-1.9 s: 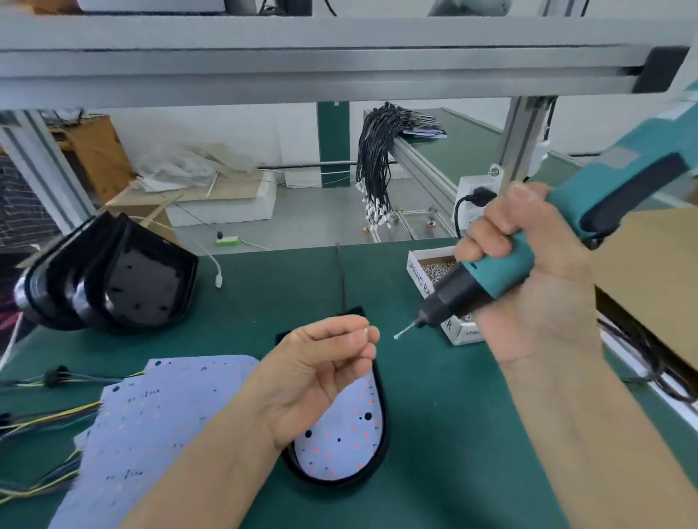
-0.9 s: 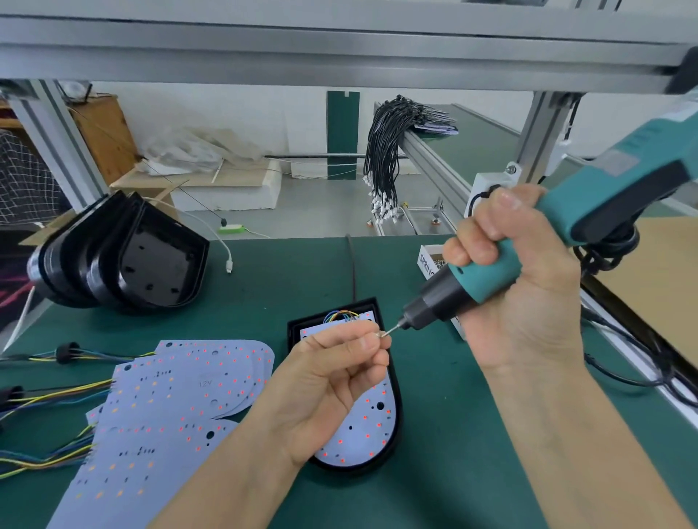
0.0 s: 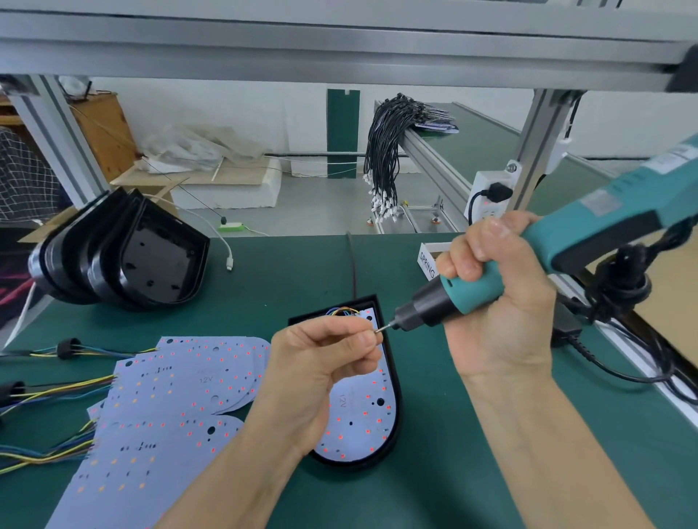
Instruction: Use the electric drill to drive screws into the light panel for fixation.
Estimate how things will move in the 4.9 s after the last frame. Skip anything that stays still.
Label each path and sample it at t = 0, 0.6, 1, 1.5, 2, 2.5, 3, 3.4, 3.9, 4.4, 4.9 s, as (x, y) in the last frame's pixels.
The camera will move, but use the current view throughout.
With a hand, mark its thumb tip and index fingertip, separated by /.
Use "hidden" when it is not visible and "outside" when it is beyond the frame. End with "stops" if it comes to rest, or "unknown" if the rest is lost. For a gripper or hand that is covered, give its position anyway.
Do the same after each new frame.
teal electric screwdriver: (556, 242) (542, 245) (543, 242) (517, 236) (495, 240) (477, 247) (472, 245) (469, 243) (466, 239) (497, 227) (630, 226)
black casing with LED panel: (351, 390) (351, 390) (351, 390) (345, 382) (360, 385) (361, 386) (361, 385) (361, 385) (359, 382) (360, 381) (340, 366)
left hand: (375, 347)/(378, 334) (373, 341)/(374, 325) (375, 348)/(370, 304) (343, 333)/(326, 298) (358, 334)/(357, 309) (360, 333)/(352, 295) (360, 335)/(354, 297) (360, 336)/(355, 302) (360, 335)/(355, 302) (360, 336)/(354, 301) (407, 279)/(409, 264)
right hand: (474, 229)/(506, 244) (468, 229)/(503, 246) (472, 224)/(506, 244) (450, 230)/(481, 245) (430, 246)/(455, 254) (419, 257)/(439, 263) (412, 257)/(434, 263) (436, 257)/(427, 260) (447, 250)/(416, 256) (500, 227)/(456, 236) (686, 195)/(607, 213)

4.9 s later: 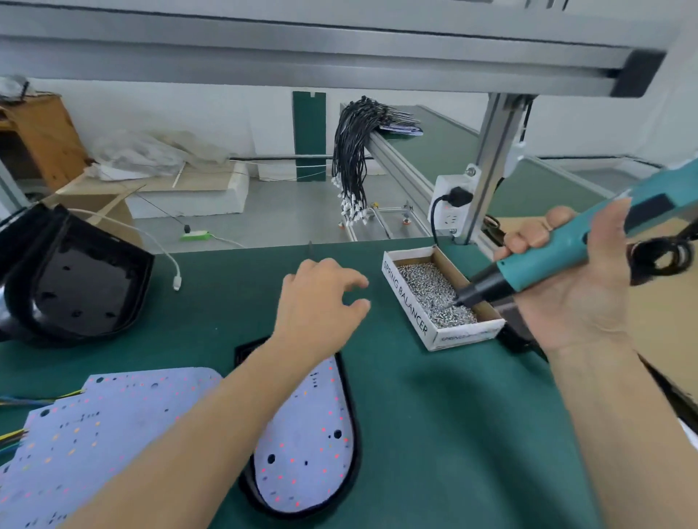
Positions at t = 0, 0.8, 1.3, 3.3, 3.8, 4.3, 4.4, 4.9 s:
teal electric screwdriver: (583, 238) (627, 257) (633, 254) hidden hidden (429, 291) (429, 288) (447, 283)
left hand: (366, 295)/(368, 278) (430, 302)/(435, 310) (451, 295)/(457, 298) (246, 397)/(256, 382) (262, 400)/(268, 357) (219, 365)/(231, 333) (249, 392)/(266, 352) (272, 385)/(285, 366)
right hand: (637, 207)/(560, 223) (678, 221)/(592, 240) (692, 214)/(598, 236) unknown

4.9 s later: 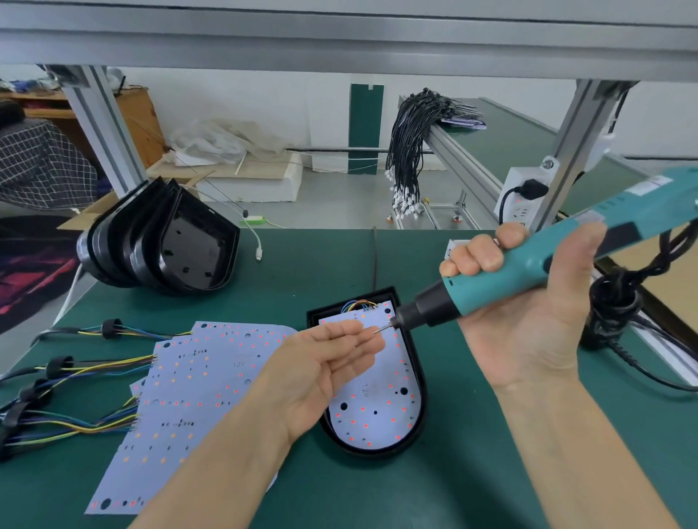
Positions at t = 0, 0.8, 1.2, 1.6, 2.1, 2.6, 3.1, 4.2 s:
teal electric screwdriver: (556, 249) (552, 249) (545, 250) (544, 250) (548, 274) (543, 289) (546, 304) (514, 308)
black casing with LED panel: (371, 376) (371, 376) (371, 376) (371, 376) (371, 376) (371, 376) (369, 369) (387, 366)
left hand: (354, 344)/(366, 328) (365, 357)/(361, 330) (369, 362)/(367, 332) (371, 362)/(370, 334) (366, 355)/(362, 326) (363, 345)/(358, 312) (355, 362)/(308, 380) (371, 367)/(351, 357)
right hand: (604, 229)/(508, 244) (496, 241)/(496, 256) (504, 230)/(500, 258) (502, 235)/(499, 264) (494, 253)/(492, 271) (506, 249)/(505, 272) (502, 275)/(510, 292) (442, 311)/(473, 321)

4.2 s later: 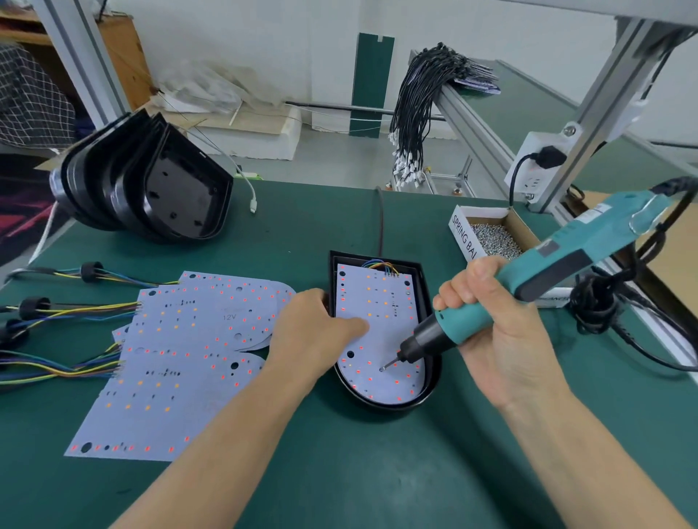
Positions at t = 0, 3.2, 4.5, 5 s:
teal electric screwdriver: (534, 273) hidden (524, 240) (516, 230)
black casing with LED panel: (382, 329) (353, 331) stops

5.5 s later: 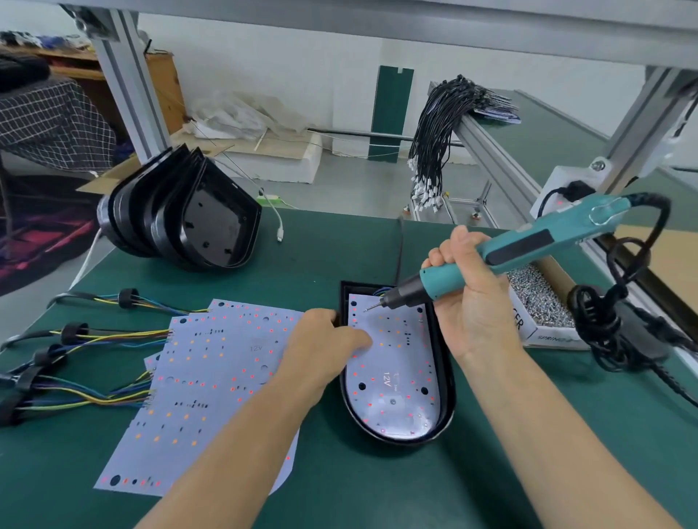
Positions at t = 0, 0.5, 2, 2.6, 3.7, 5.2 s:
teal electric screwdriver: (507, 252) (491, 236) (504, 222) (476, 315) (482, 326) (482, 326)
black casing with LED panel: (395, 360) (400, 359) (395, 361) (373, 357) (406, 355) (563, 309)
left hand: (364, 347)/(354, 339) (368, 347)/(352, 336) (366, 347)/(352, 343) (349, 341)/(354, 327) (396, 328)/(397, 304) (396, 181)/(416, 189)
right hand: (454, 229)/(468, 250) (436, 222)/(454, 241) (514, 165)/(483, 215) (453, 302)/(492, 296) (446, 276)/(443, 294) (574, 275)/(562, 264)

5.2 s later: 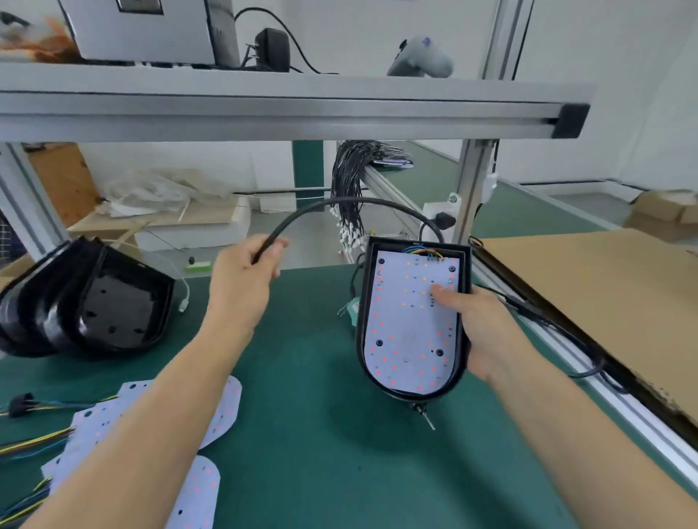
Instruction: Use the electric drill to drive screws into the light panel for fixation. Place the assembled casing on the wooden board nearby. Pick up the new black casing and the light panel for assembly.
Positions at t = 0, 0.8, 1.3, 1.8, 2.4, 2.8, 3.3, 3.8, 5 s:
black casing with LED panel: (413, 319) outside outside outside outside outside hidden hidden hidden
empty black casing: (125, 303) (125, 303) (125, 303) (125, 303) (125, 303) (125, 303) (125, 303) (135, 296) (304, 391)
left hand: (276, 242)/(292, 246) (643, 268)/(682, 270) outside outside (611, 383)/(623, 350) (425, 379)/(432, 332) (170, 338)/(176, 295) (147, 336)/(161, 338) (27, 458)/(27, 466)
right hand: (427, 290)/(418, 283) outside outside outside (654, 345)/(665, 334) (442, 335)/(454, 308) (307, 385)/(320, 346) (272, 372)/(284, 334) (215, 415)/(214, 355)

